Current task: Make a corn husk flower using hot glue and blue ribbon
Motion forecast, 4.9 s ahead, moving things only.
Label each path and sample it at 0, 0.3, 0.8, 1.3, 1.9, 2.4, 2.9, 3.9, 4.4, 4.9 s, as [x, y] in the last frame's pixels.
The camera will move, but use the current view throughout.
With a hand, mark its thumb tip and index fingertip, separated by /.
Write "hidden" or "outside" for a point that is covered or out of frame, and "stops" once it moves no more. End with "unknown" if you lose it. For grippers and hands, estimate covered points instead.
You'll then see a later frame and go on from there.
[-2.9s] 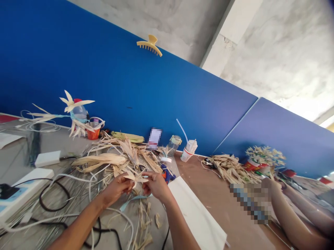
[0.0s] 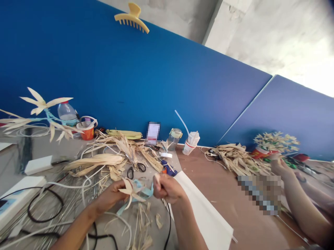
corn husk flower: [130, 192] [129, 183] [135, 188] [134, 194] [128, 187] [132, 190] [133, 187] [134, 186] [136, 190] [134, 193]
thin wooden stick: [156, 180] [150, 177] hidden hidden [156, 180] [137, 176] [139, 177] [143, 179] [149, 177] [154, 175]
left hand: [133, 195]/[130, 195] [130, 187]/[128, 188] [135, 191]/[133, 191] [137, 195]/[134, 197] [131, 190]/[129, 189] [136, 191]/[137, 184] [136, 190]/[133, 189] [132, 191]/[128, 194] [137, 191]/[134, 195] [135, 194]/[132, 196]
right hand: [154, 175]/[159, 186] [150, 170]/[149, 183] [138, 186]/[141, 195] [136, 188]/[144, 200] [152, 172]/[159, 190] [140, 174]/[142, 186] [137, 177]/[141, 192] [145, 175]/[143, 189] [138, 185]/[144, 197] [140, 185]/[147, 198]

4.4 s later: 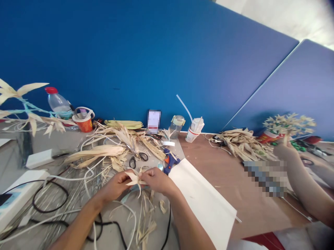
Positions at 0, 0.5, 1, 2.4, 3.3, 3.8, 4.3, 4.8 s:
corn husk flower: [137, 180] [135, 183] [131, 177] [135, 185] [135, 180] [131, 178] [134, 176] [136, 179]
thin wooden stick: [150, 167] [155, 165] [160, 162] hidden [142, 175] [157, 164] [139, 171] hidden
left hand: [139, 181]/[136, 184] [137, 184]/[134, 186] [133, 179]/[129, 182] [137, 188]/[138, 186] [134, 184]/[137, 182] [134, 183]/[130, 185] [134, 181]/[135, 180] [136, 180]/[133, 182]
right hand: [140, 175]/[146, 186] [141, 175]/[149, 188] [162, 154]/[159, 170] [142, 173]/[150, 187] [142, 170]/[149, 188] [155, 156]/[158, 175] [139, 175]/[136, 173] [141, 173]/[148, 182]

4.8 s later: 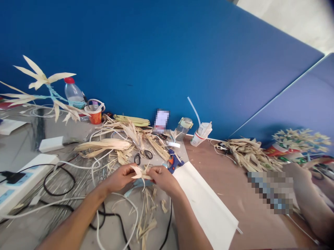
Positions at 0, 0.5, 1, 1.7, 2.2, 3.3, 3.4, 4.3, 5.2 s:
corn husk flower: [141, 174] [141, 174] [142, 176] [142, 174] [142, 181] [137, 173] [137, 172] [140, 176] [142, 184]
thin wooden stick: hidden hidden hidden hidden hidden [162, 166] [156, 172] [156, 179] [156, 179]
left hand: [142, 175]/[138, 177] [143, 175]/[140, 177] [142, 177]/[141, 180] [142, 175]/[142, 177] [143, 181]/[142, 182] [139, 173]/[135, 175] [139, 172]/[136, 174] [140, 176]/[137, 178] [143, 182]/[143, 184]
right hand: [147, 169]/[153, 179] [146, 170]/[154, 181] [144, 173]/[153, 183] [144, 169]/[146, 182] [142, 174]/[148, 187] [166, 152]/[158, 156] [159, 156]/[158, 152] [145, 169]/[145, 172] [140, 177]/[145, 177]

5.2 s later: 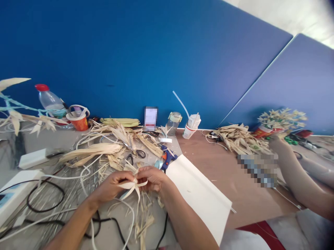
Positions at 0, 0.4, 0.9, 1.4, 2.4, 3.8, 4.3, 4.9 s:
corn husk flower: [135, 185] [129, 171] [122, 167] [119, 164] hidden hidden hidden [119, 170]
blue hot glue gun: [167, 157] [167, 157] [167, 157] [167, 157] [167, 154] [172, 149] [148, 159] [153, 155]
left hand: [134, 183]/[135, 185] [129, 174]/[127, 175] [124, 168]/[123, 171] [123, 167]/[119, 173] unknown
right hand: [132, 178]/[137, 178] [146, 157]/[139, 163] [156, 165]/[154, 159] [173, 153]/[166, 148] [167, 158]/[168, 161] [171, 160]/[167, 154] [144, 170]/[145, 167] [151, 164]/[151, 155]

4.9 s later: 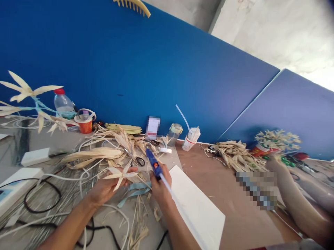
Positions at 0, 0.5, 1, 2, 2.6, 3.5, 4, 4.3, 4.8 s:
corn husk flower: [122, 175] [129, 174] [131, 177] [126, 176] stops
blue hot glue gun: [154, 164] [135, 172] [172, 159] [151, 178] stops
left hand: [126, 178]/[124, 177] [131, 177]/[129, 179] [131, 175]/[132, 175] [129, 177]/[129, 174] stops
right hand: [151, 173]/[152, 163] [144, 180]/[140, 164] [169, 166]/[165, 162] [152, 187]/[152, 188] [151, 187]/[148, 185] [151, 188]/[146, 181] [151, 187]/[147, 182] [152, 188]/[147, 181] [152, 187]/[148, 184]

